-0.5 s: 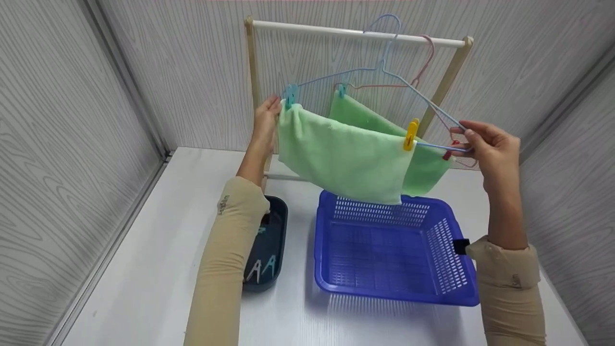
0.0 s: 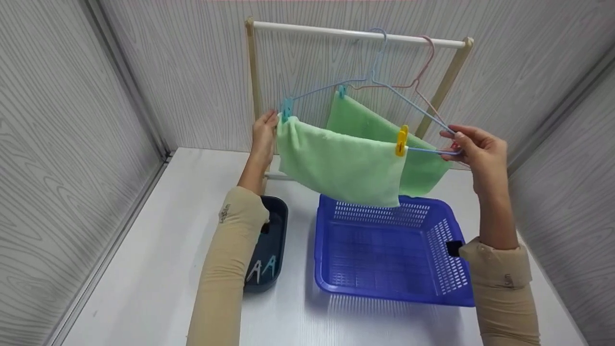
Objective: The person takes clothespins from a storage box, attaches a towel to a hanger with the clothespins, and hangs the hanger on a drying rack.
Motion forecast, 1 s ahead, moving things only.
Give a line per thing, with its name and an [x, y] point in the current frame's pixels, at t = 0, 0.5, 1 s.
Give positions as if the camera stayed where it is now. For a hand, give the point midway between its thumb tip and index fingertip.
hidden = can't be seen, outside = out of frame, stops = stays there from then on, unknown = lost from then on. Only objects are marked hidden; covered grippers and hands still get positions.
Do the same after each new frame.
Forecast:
left hand: [270, 108] [270, 114] [263, 133]
right hand: [446, 126] [435, 140] [419, 149]

